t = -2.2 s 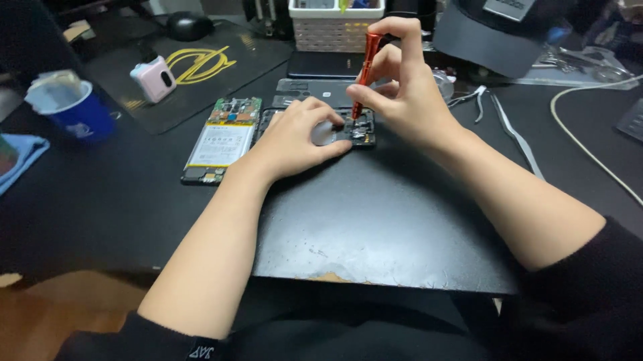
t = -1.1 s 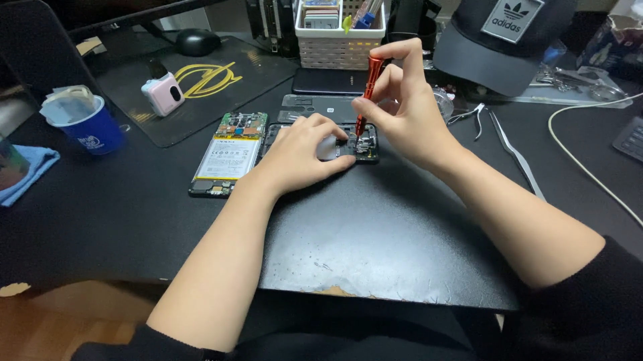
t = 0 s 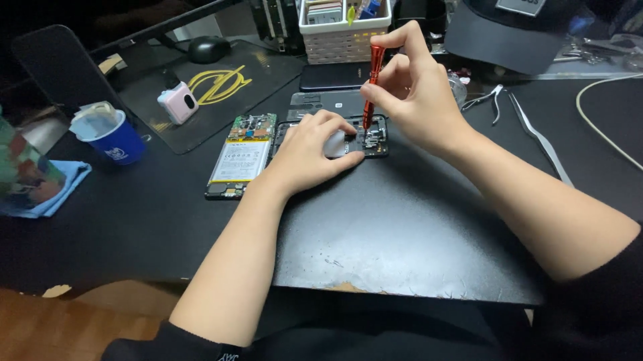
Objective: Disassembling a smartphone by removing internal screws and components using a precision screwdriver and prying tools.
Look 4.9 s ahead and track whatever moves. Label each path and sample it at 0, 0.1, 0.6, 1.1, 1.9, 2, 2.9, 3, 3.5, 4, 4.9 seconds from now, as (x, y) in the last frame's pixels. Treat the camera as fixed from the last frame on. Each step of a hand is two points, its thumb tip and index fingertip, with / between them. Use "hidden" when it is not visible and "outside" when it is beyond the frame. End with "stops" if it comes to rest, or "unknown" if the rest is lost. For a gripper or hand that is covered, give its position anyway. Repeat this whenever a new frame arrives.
right hand: (362, 88)/(375, 49) (361, 88)/(373, 51) (352, 101)/(370, 56) (361, 94)/(367, 51) (355, 107)/(362, 50) (359, 102)/(364, 48) (358, 104)/(367, 47) (362, 103)/(366, 43) (354, 106)/(372, 49) (357, 103)/(362, 44) (361, 108)/(363, 45)

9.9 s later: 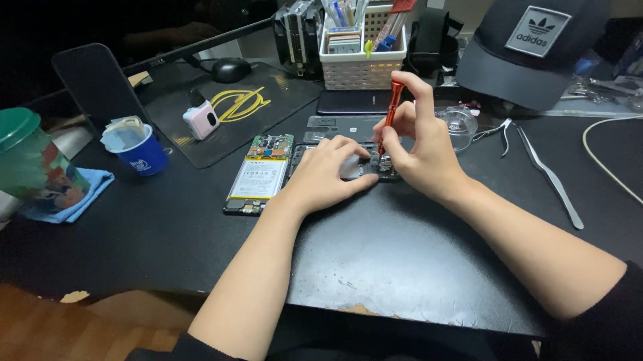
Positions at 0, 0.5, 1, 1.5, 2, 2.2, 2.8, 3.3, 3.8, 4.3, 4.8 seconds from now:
left hand: (379, 180)/(371, 158) (376, 180)/(371, 163) (378, 180)/(372, 163) (379, 179)/(371, 163) (380, 180)/(374, 163) (379, 180)/(372, 165) (379, 181)/(371, 166) (379, 181)/(371, 166) (384, 176)/(377, 166) (382, 167)/(376, 172) (379, 160)/(375, 172)
right hand: (383, 133)/(393, 75) (375, 133)/(389, 81) (375, 135)/(391, 80) (378, 130)/(391, 77) (388, 119)/(407, 69) (382, 126)/(400, 75) (380, 130)/(395, 80) (391, 130)/(393, 78) (388, 129)/(393, 77) (379, 135)/(391, 84) (377, 130)/(395, 81)

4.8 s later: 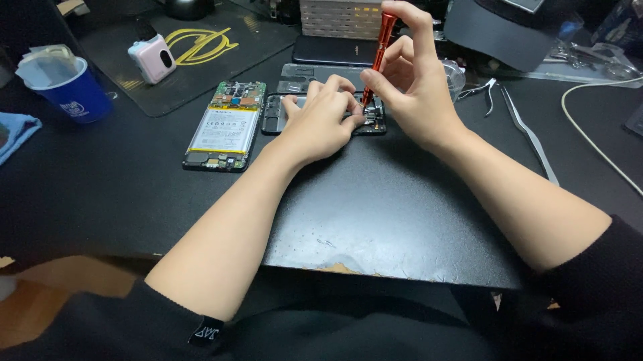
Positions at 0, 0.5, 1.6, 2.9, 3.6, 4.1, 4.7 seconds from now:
red precision screwdriver: (378, 60) (379, 57) (403, 37) (452, 11) (444, 13) (411, 43) (409, 44)
left hand: (360, 114)/(355, 127) (356, 114)/(351, 123) (347, 92)/(346, 93) (347, 68)/(340, 85) (348, 59)/(348, 58) (349, 100)/(362, 96) (365, 125)/(355, 99)
right hand: (362, 75)/(387, 11) (364, 71)/(388, 7) (376, 49)/outside outside (428, 13)/outside (394, 58)/(425, 3) (392, 60)/(422, 2)

